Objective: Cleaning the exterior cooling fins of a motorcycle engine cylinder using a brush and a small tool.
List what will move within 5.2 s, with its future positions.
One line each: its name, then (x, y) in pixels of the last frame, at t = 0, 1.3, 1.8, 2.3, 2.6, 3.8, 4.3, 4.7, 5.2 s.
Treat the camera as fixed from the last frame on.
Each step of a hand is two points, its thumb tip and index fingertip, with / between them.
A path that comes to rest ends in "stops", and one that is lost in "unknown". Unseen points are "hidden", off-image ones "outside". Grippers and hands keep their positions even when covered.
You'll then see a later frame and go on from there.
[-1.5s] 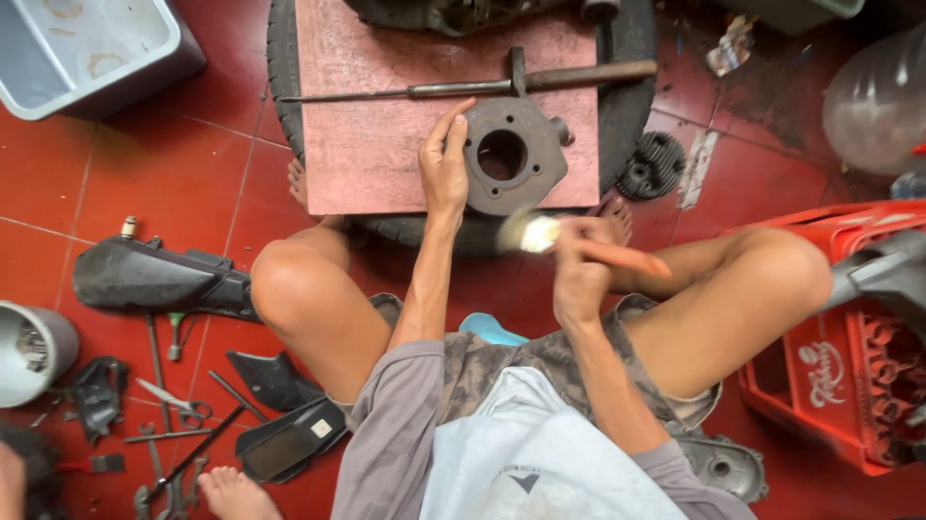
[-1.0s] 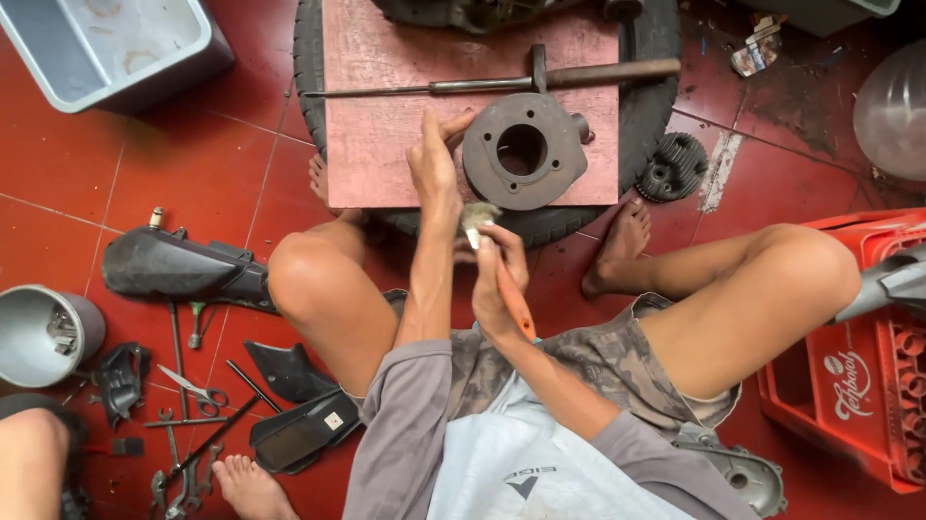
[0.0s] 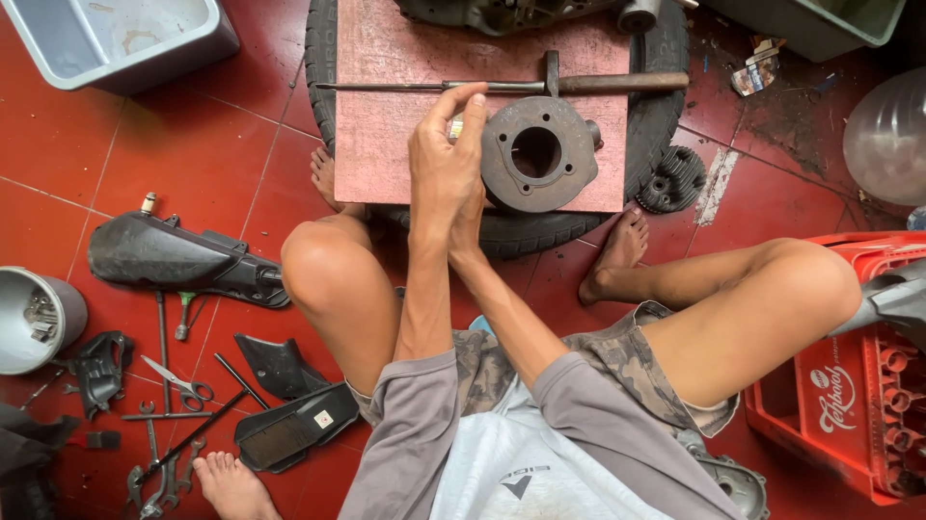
orange-handled paintbrush: (457, 133) (500, 246) (524, 260) (609, 246) (701, 203) (606, 152) (533, 182) (514, 177) (603, 120)
left hand: (484, 105)/(486, 89) (492, 107)/(495, 93) (493, 110)/(496, 96) (497, 118)/(495, 105) (497, 117)/(485, 106) (486, 115)/(505, 99) (485, 115)/(503, 98) (468, 115)/(497, 99) (456, 114)/(496, 97)
right hand: (432, 212)/(443, 194) (472, 233)/(469, 227) (502, 259)/(498, 254) (594, 247)/(585, 240) (684, 179)/(690, 164) (575, 156)/(581, 154) (510, 203)/(513, 195) (495, 195)/(507, 190) (572, 125)/(577, 117)

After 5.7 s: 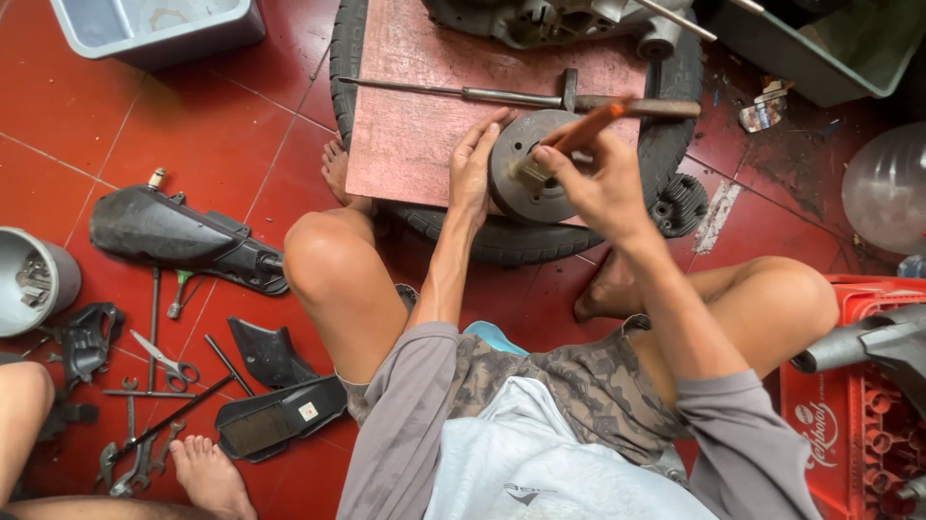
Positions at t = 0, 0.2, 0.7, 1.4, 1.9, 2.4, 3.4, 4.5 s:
orange-handled paintbrush: (567, 140) (519, 135) (573, 90) (613, 88) (632, 96) (665, 110) (616, 209) (522, 172)
left hand: (494, 128)/(505, 109) (493, 131)/(504, 116) (501, 136)/(507, 124) (513, 141)/(523, 118) (513, 138)/(525, 111) (513, 136)/(527, 110) (513, 135)/(528, 113) (460, 121)/(516, 108)
right hand: (540, 151)/(545, 142) (498, 164)/(507, 155) (540, 100)/(549, 90) (610, 74)/(632, 66) (625, 87)/(641, 80) (666, 98)/(689, 101) (603, 214)/(601, 203) (501, 165)/(509, 161)

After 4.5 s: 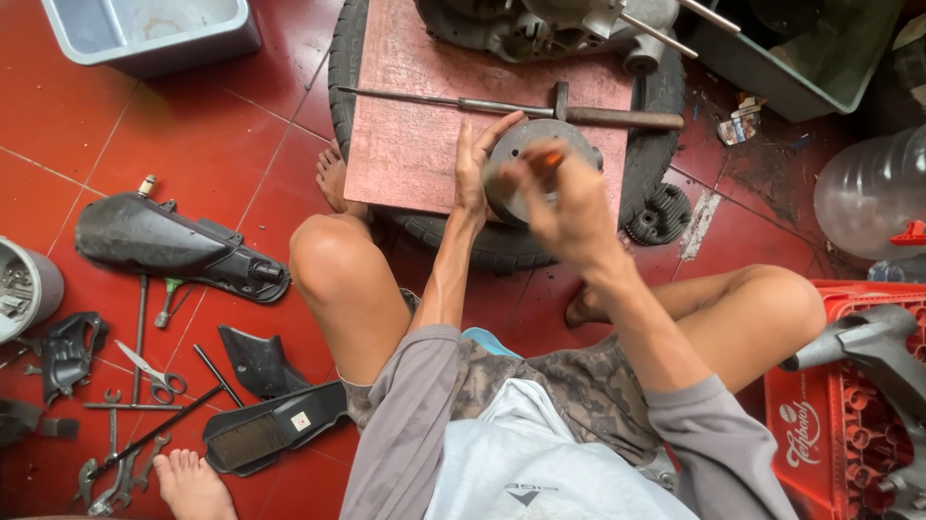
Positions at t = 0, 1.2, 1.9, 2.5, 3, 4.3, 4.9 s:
orange-handled paintbrush: (528, 169) (579, 86) (676, 126) (702, 194) (632, 214) outside outside
gray iron engine cylinder block: (544, 166) (544, 166) (544, 166) (555, 172) (558, 167) (899, 389) outside
left hand: (462, 123)/(517, 111) (447, 135)/(503, 126) (530, 149)/(528, 117) (546, 167)/(516, 130) (542, 171)/(508, 142) (812, 365)/(896, 271) outside/(894, 480)
right hand: (507, 163)/(515, 159) (574, 79)/(579, 76) (674, 116)/(678, 116) (704, 185)/(707, 189) (633, 174)/(629, 169) (824, 394)/outside outside

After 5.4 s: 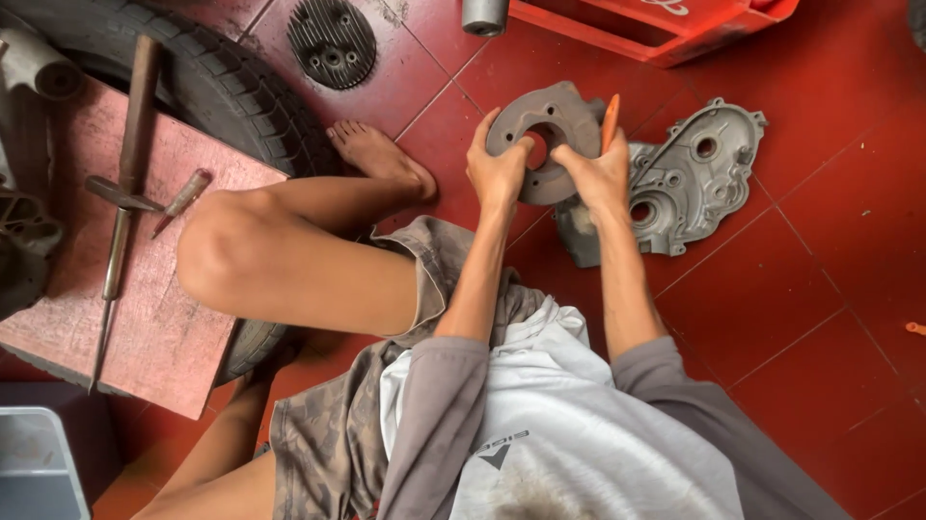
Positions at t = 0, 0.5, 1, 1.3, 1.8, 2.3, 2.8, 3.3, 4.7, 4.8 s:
orange-handled paintbrush: (605, 144) (565, 162) (558, 170) (559, 199) (547, 195) (525, 142) (472, 75) (454, 23) (417, 71) (413, 67)
gray iron engine cylinder block: (544, 143) (517, 159) (515, 161) (520, 164) (520, 159) (495, 102) (446, 27) outside outside outside
black finned cylinder head: (331, 42) (331, 42) (331, 42) (331, 42) (331, 42) (331, 42) (331, 42) (331, 42) (331, 42) (355, 18)
left hand: (525, 145)/(496, 111) (506, 155)/(482, 130) (504, 153)/(481, 127) (489, 129)/(466, 118) (375, 81)/(366, 66) (317, 36)/(306, 39) (388, 18)/(396, 15) (414, 78)/(396, 3) (373, 41)/outside (376, 39)/(319, 8)
right hand: (561, 150)/(592, 115) (526, 161)/(558, 145) (520, 158)/(565, 149) (529, 164)/(566, 167) (526, 167)/(543, 164) (498, 110)/(522, 108) (441, 29)/(469, 46) outside/(438, 0) (387, 45)/(402, 47) (383, 40)/(394, 46)

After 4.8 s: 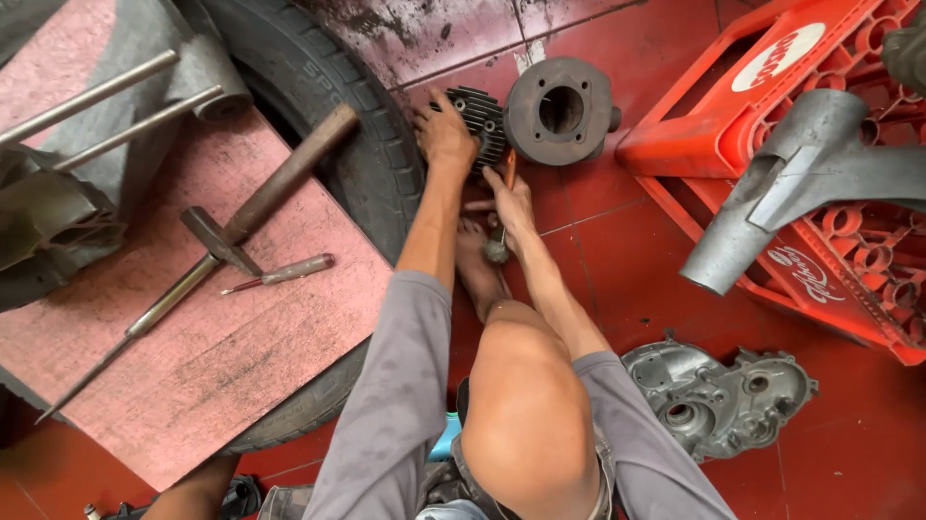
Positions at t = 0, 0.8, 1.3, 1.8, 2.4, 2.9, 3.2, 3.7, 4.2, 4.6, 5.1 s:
orange-handled paintbrush: (505, 202) (498, 208) (501, 194) (519, 207) (177, 396) (285, 311) (298, 298) (332, 261) (304, 278) (249, 374) (295, 406)
black finned cylinder head: (466, 130) (464, 124) (456, 110) (447, 169) (163, 503) (294, 383) (320, 355) (332, 328) (339, 323) (277, 407) (277, 407)
left hand: (471, 138)/(427, 88) (474, 133)/(445, 71) (465, 123)/(454, 49) (444, 156)/(413, 108) (111, 450)/(161, 354) (315, 371)/(280, 343) (306, 336)/(276, 311) (275, 329)/(280, 296) (366, 344)/(280, 314) (222, 460)/(221, 476) (217, 462)/(214, 439)
right hand: (488, 170)/(491, 167) (478, 186)/(487, 175) (473, 177)/(475, 164) (485, 186)/(506, 168) (217, 436)/(155, 399) (306, 354)/(278, 322) (316, 330)/(315, 311) (338, 285)/(347, 273) (294, 296)/(323, 290) (212, 381)/(218, 373) (278, 416)/(275, 403)

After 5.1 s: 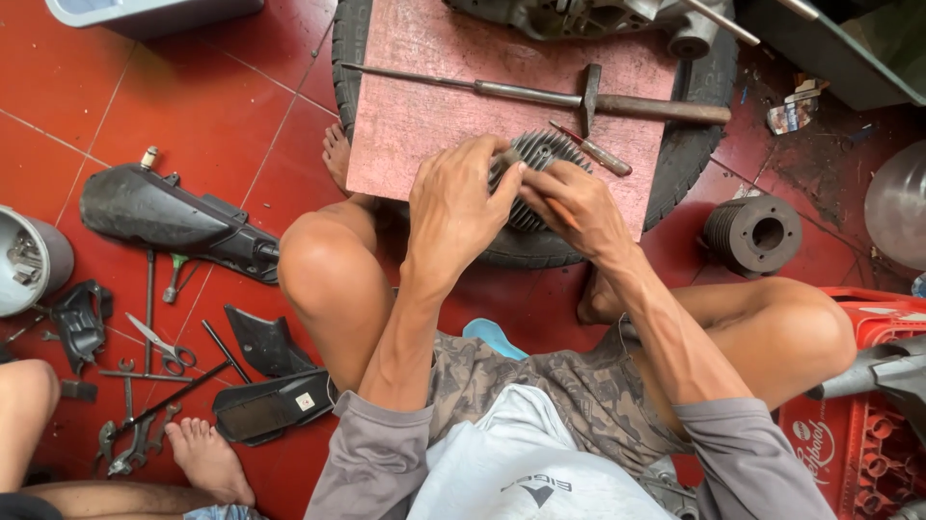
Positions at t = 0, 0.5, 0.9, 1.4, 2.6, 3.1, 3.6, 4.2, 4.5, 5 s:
orange-handled paintbrush: (543, 195) (599, 157) (598, 156) (601, 162) (628, 141) (627, 121) (607, 125) (605, 133) (605, 131) (583, 104)
black finned cylinder head: (535, 179) (551, 172) stops
left hand: (518, 168)/(503, 153) (559, 215)/(537, 140) (578, 225)/(525, 126) (579, 218)/(537, 126) stops
right hand: (525, 188)/(520, 179) (579, 148)/(581, 163) (577, 143)/(580, 159) (578, 145)/(586, 171) (621, 111)/(608, 143) (623, 91)/(607, 125) (585, 143)/(595, 126) (583, 149)/(591, 133) (582, 151)/(590, 137) (569, 123)/(582, 98)

